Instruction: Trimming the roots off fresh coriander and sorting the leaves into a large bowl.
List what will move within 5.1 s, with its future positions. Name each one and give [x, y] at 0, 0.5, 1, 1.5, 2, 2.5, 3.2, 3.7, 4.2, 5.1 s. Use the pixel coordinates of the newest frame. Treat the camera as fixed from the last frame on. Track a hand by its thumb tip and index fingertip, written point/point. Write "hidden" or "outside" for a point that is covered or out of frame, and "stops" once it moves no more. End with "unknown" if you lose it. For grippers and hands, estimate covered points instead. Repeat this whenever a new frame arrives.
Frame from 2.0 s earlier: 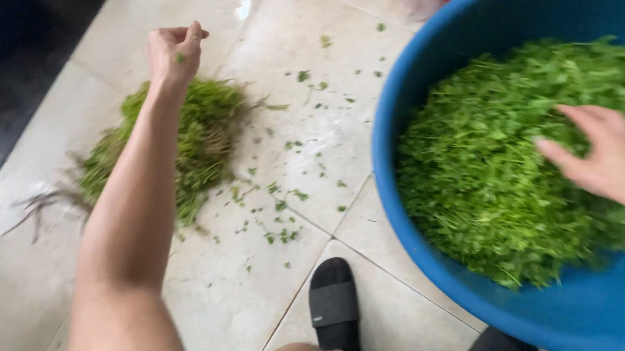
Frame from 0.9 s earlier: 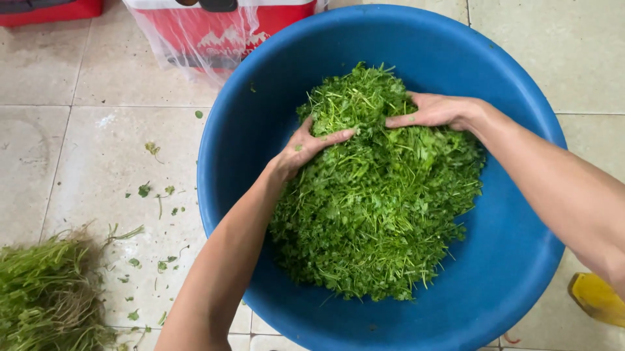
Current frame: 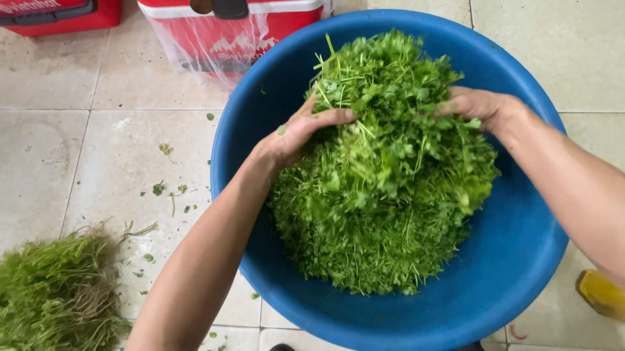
heap of chopped coriander leaves: [383, 156] [382, 136] [372, 180] [378, 174] [370, 180] [376, 166] [371, 178] [379, 172] [372, 165] [368, 175]
left hand: [345, 113]/[350, 92] [351, 80]/[364, 46] [349, 193]/[298, 153] [358, 133]/[354, 112] [363, 187]/[331, 136] [360, 157]/[338, 60] [345, 165]/[336, 152] [343, 130]/[348, 121] [335, 125]/[335, 121] [361, 186]/[354, 143]
right hand: [433, 114]/[411, 103] [446, 92]/[429, 77] [393, 163]/[422, 114] [410, 130]/[396, 103] [381, 192]/[380, 129] [426, 139]/[403, 55] [405, 156]/[435, 113] [428, 146]/[418, 111] [426, 103]/[414, 91] [375, 185]/[364, 138]

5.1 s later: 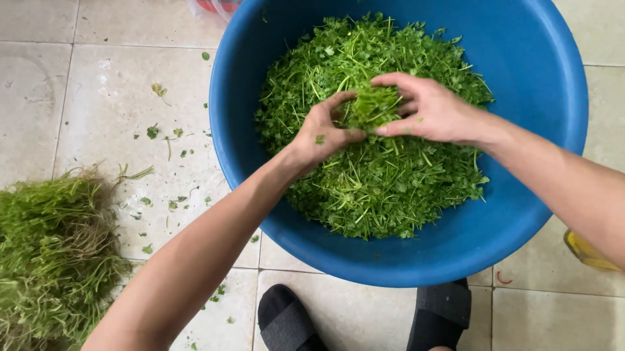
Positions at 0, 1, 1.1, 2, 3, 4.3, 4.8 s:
small yellowed coriander sprig: hidden hidden hidden [393, 117] [372, 110] [268, 91] [330, 129]
left hand: [366, 138]/[360, 92] [322, 97]/[323, 92] [318, 98]/[318, 94] [321, 104]/[324, 104] [349, 107]/[356, 101] [244, 90]/[255, 84] [302, 121]/[316, 123]
right hand: [381, 136]/[371, 85] [419, 122]/[399, 97] [419, 108]/[408, 95] [406, 127]/[395, 121] [393, 110]/[372, 94] [350, 157]/[349, 151] [353, 128]/[342, 131]

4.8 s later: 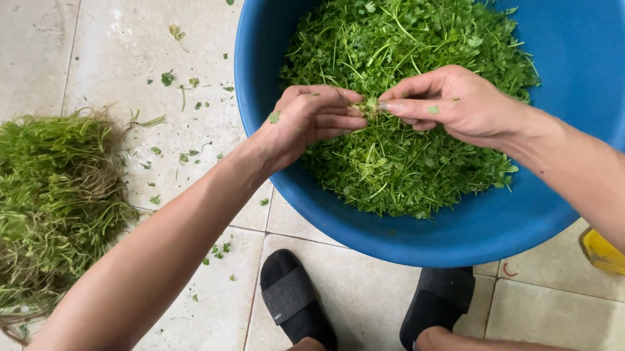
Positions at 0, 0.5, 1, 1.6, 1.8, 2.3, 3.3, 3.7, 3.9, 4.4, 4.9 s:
heap of chopped coriander leaves: [408, 102] [408, 102] [408, 102] [398, 109] [412, 108] [418, 112] [423, 124] [423, 124] [423, 124] [413, 119] [493, 102]
small yellowed coriander sprig: [369, 106] [359, 109] [54, 193] hidden hidden hidden hidden hidden hidden hidden hidden
left hand: [341, 93]/[354, 98] [347, 107]/[355, 103] [47, 204]/outside [183, 58]/[185, 50] [282, 83]/[272, 99] [297, 101]/[294, 96] [26, 194]/[33, 171] [51, 16]/[64, 1] [316, 64]/[282, 52] [419, 125]/[363, 128] [447, 33]/[443, 27]
right hand: [395, 108]/[380, 110] [403, 89]/[391, 89] [410, 117]/[410, 106] [454, 115]/[431, 78] [463, 120]/[439, 87] [457, 124]/[433, 89] unknown

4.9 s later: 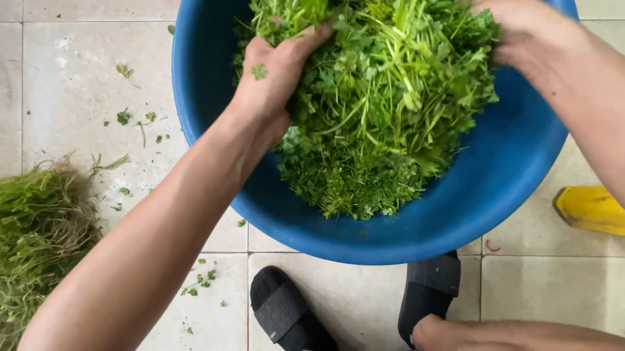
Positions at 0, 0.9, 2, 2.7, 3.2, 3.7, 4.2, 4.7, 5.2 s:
heap of chopped coriander leaves: [371, 88] [351, 107] [352, 112] [375, 81] [360, 97] [345, 111] [343, 105] stops
small bunch of brown stem and leaf scraps: hidden hidden hidden hidden hidden [336, 182] [336, 182] [299, 134] [251, 73]
left hand: [326, 29]/[332, 23] [353, 164]/[315, 159] [342, 156]/[329, 163] [362, 73]/[369, 58] [330, 53]/[337, 27] [312, 104]/[288, 47] [319, 130]/[323, 102] [343, 148]/[347, 142] [250, 52]/[252, 47]
right hand: [434, 30]/[410, 23] [406, 141]/[390, 136] [395, 161]/[378, 162] [469, 70]/[443, 60] [456, 5]/outside [352, 91]/[352, 37] [391, 76]/[399, 50] [372, 81]/[370, 66] [406, 134]/[377, 128]

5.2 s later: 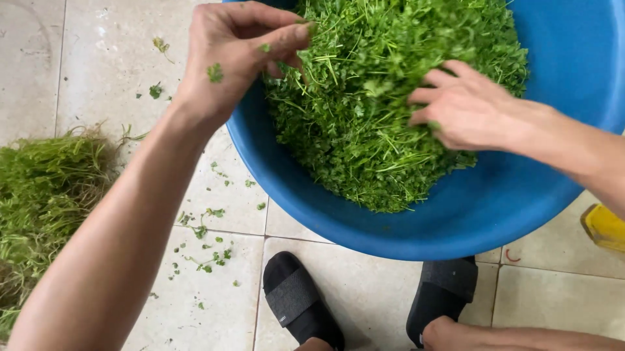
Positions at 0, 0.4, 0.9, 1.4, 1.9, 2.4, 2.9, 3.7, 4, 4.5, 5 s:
heap of chopped coriander leaves: [391, 93] [371, 90] stops
small bunch of brown stem and leaf scraps: [305, 54] [172, 49] [260, 73] [363, 138] [350, 117] [317, 109] [321, 109] [319, 118] [353, 117] [349, 116] [307, 99]
left hand: [300, 32]/[301, 26] [154, 20]/[155, 15] [253, 46]/[254, 38] [369, 116]/[373, 111] [353, 98]/[360, 100] [316, 91]/[324, 94] [313, 89]/[321, 94] [330, 101]/[341, 112] [360, 119]/[368, 125] [350, 116]/[352, 121] [312, 82]/[316, 98]
right hand: [442, 132]/[410, 124] [461, 134]/[454, 125] [395, 127]/[392, 120] [394, 127]/[382, 121] [380, 107]/[368, 104] [390, 148]/[381, 142] [380, 135]/[371, 127] [396, 110]/[384, 111] [386, 108]/[369, 109] [380, 105]/[369, 105] [370, 125]/[375, 118]

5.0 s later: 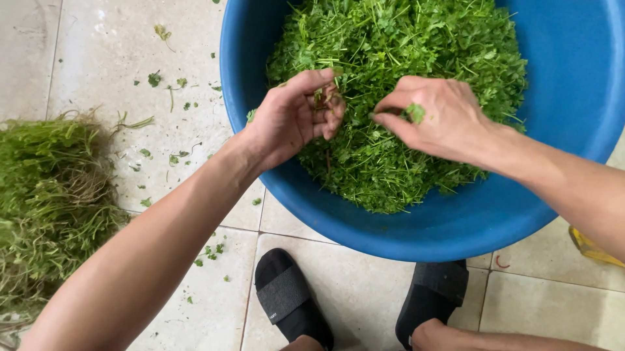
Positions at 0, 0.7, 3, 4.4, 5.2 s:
heap of chopped coriander leaves: [393, 96] [393, 96] [393, 96] [405, 91] outside
left hand: [327, 78]/[330, 95] [321, 97]/[319, 97] [69, 74]/[60, 55] [355, 6]/[337, 26] outside
right hand: [379, 126]/[383, 119] [359, 150]/[351, 143] [399, 89]/[397, 46] outside/[433, 12] outside

